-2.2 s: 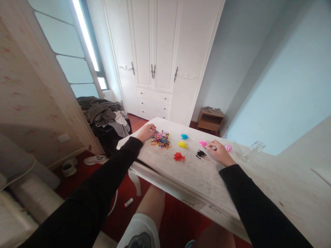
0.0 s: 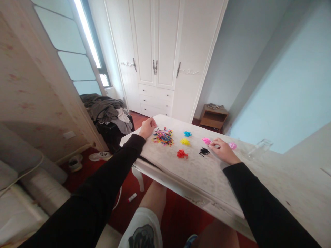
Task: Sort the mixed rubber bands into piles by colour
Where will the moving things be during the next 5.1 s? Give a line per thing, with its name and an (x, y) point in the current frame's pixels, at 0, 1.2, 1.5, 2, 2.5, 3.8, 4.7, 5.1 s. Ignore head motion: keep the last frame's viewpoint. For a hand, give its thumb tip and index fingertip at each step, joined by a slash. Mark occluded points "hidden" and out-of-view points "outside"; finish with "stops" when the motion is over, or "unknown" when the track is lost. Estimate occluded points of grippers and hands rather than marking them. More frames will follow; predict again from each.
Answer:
blue rubber band: hidden hidden hidden hidden hidden (182, 131) (205, 138) (206, 138)
left hand: (156, 127)/(154, 125) (156, 124)/(157, 125) (156, 124)/(157, 126) (157, 127)/(158, 125) (159, 129)/(157, 127) (182, 131)/(181, 132) (205, 140)/(205, 140) (205, 138)/(204, 140)

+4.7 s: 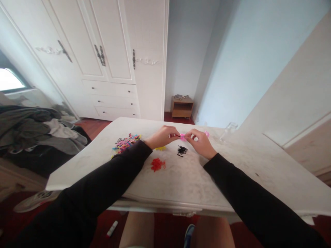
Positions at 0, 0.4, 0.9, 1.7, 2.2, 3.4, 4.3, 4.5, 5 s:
blue rubber band: (180, 136) (181, 136) (182, 135) (175, 134) (161, 132) hidden hidden hidden hidden
red rubber band: hidden hidden hidden hidden hidden (179, 141) (180, 138) (181, 138) (181, 133)
left hand: (181, 138)/(180, 138) (180, 136)/(180, 138) (182, 138)/(182, 136) (169, 129)/(171, 132) (159, 131)/(161, 133) (181, 142)/(178, 140) (178, 138)/(178, 140) (178, 138)/(177, 141) (172, 133)/(171, 135)
right hand: (184, 136)/(184, 138) (184, 137)/(185, 139) (185, 136)/(186, 138) (189, 133)/(190, 136) (190, 135)/(189, 138) (181, 141)/(181, 144) (183, 139)/(183, 141) (184, 139)/(184, 143) (191, 134)/(191, 139)

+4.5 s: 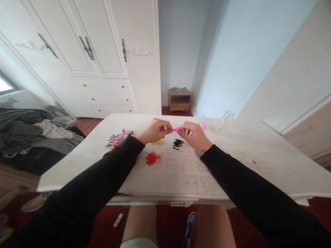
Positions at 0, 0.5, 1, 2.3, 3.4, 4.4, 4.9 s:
red rubber band: (175, 131) (175, 126) (158, 157) hidden hidden hidden hidden
pink rubber band: hidden hidden (170, 127) (176, 129) (178, 118) hidden hidden
left hand: (172, 131)/(172, 134) (166, 126)/(165, 128) (171, 127)/(168, 129) (175, 129)/(172, 131) (160, 120)/(159, 122) (160, 116)/(158, 122) (111, 131)/(108, 132)
right hand: (178, 131)/(179, 135) (185, 126)/(185, 131) (161, 157)/(160, 160) (178, 129)/(179, 131) (193, 119)/(194, 120) unknown

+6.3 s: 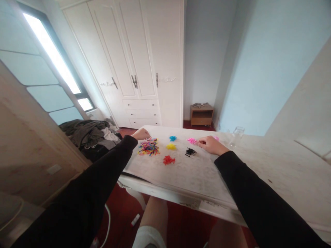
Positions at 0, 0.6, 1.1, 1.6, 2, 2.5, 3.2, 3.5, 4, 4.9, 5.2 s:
red rubber band: hidden hidden hidden hidden hidden (191, 139) (191, 138) (191, 130) (191, 134) (195, 133) (179, 151)
left hand: (150, 138)/(148, 139) (147, 139)/(145, 139) (150, 139)/(148, 140) (160, 135)/(159, 135) (190, 138)/(190, 140) (190, 139)/(190, 140) (188, 137)/(187, 139) (179, 131)/(180, 133) (183, 134)/(183, 136) (184, 134)/(183, 135) (184, 132)/(184, 132)

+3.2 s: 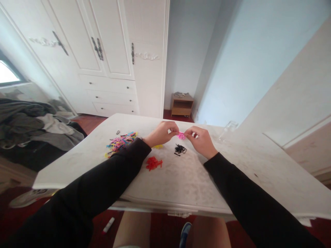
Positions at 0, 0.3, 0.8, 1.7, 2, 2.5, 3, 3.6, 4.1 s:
red rubber band: (182, 133) (182, 124) (182, 129) (187, 127) (167, 151) hidden hidden hidden hidden
left hand: (178, 132)/(177, 135) (167, 124)/(168, 126) (172, 128)/(172, 131) (173, 128)/(172, 130) (173, 125)/(173, 125) (176, 130)/(176, 128) (179, 133)/(178, 130) (179, 133)/(179, 134) (179, 133)/(178, 135)
right hand: (185, 133)/(185, 136) (196, 126)/(195, 129) (192, 128)/(192, 131) (192, 128)/(191, 131) (172, 149)/(172, 151) (174, 142)/(172, 142) (181, 135)/(180, 135) (184, 132)/(184, 133) (182, 134)/(183, 133)

